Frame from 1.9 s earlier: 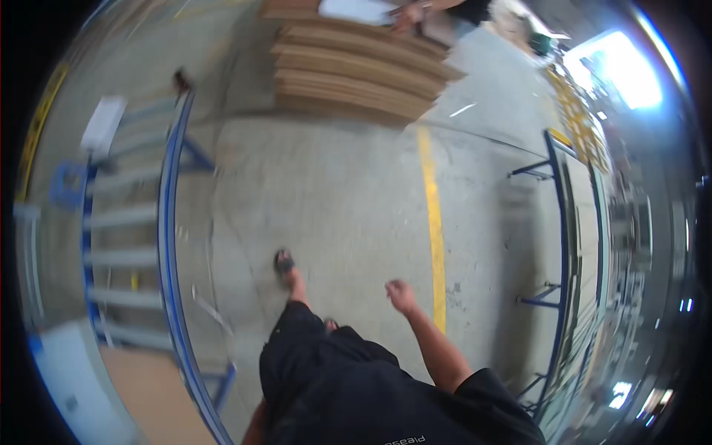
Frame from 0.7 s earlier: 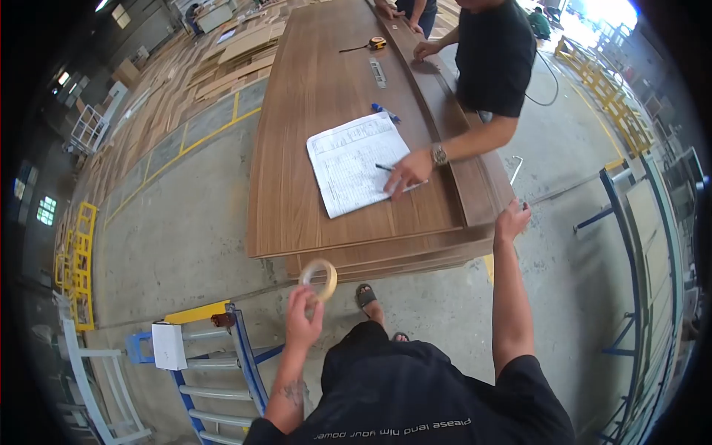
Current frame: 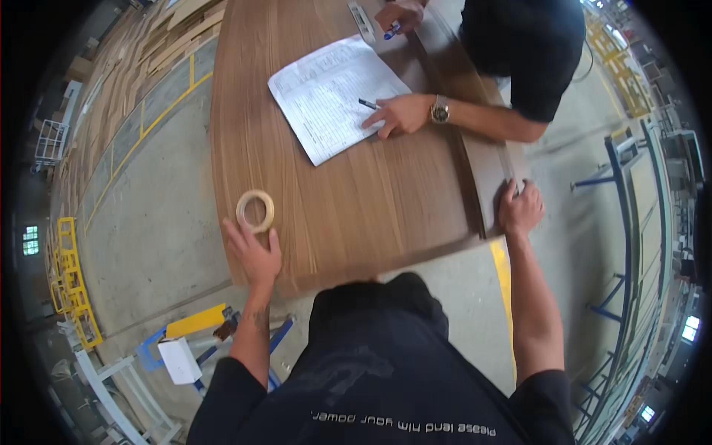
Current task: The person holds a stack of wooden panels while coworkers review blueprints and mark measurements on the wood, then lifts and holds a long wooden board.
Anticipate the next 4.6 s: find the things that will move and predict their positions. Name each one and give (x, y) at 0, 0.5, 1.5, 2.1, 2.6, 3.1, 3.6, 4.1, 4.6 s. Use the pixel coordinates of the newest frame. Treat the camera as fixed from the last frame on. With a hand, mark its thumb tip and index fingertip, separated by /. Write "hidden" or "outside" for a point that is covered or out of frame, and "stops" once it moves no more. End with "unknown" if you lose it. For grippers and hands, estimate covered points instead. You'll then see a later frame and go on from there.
left hand: (272, 231)/(244, 213) (276, 236)/(239, 215) (225, 239)/(231, 246) (227, 239)/(231, 250) stops
right hand: (513, 183)/(525, 184) (511, 180)/(522, 182) (509, 179)/(513, 188) (506, 181)/(511, 188) (506, 182)/(512, 188) (507, 182)/(511, 192) (507, 182)/(512, 193) (507, 183)/(511, 195) (507, 185)/(512, 189)

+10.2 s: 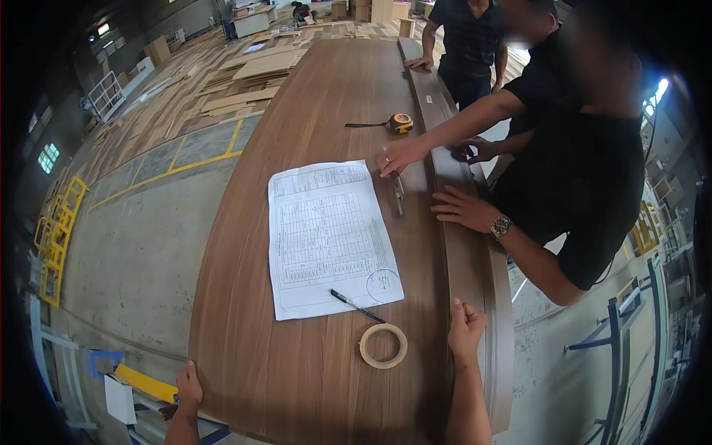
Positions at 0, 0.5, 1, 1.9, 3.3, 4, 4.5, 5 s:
right hand: (456, 298)/(465, 323) (478, 266)/(477, 289) (460, 265)/(467, 288) (413, 274)/(421, 296) (403, 267)/(411, 289) (411, 263)/(419, 288) stops

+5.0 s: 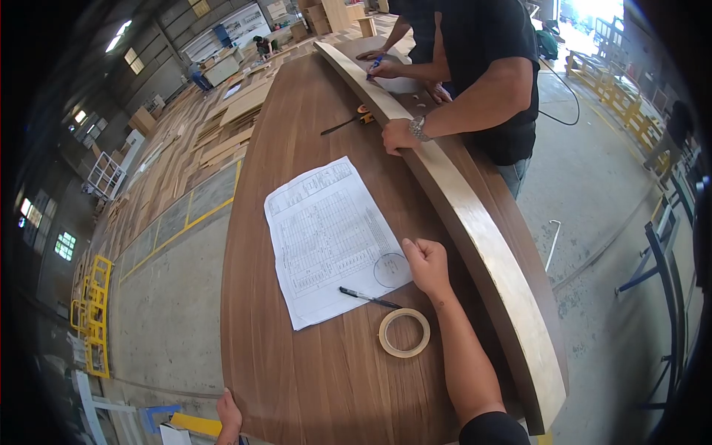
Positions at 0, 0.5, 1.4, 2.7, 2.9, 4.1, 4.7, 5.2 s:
right hand: (406, 242)/(421, 263) (405, 242)/(420, 263) (407, 241)/(421, 262) (400, 248)/(414, 267) (402, 246)/(416, 265) (400, 245)/(405, 259) (436, 297)/(438, 272) (437, 288)/(447, 258)

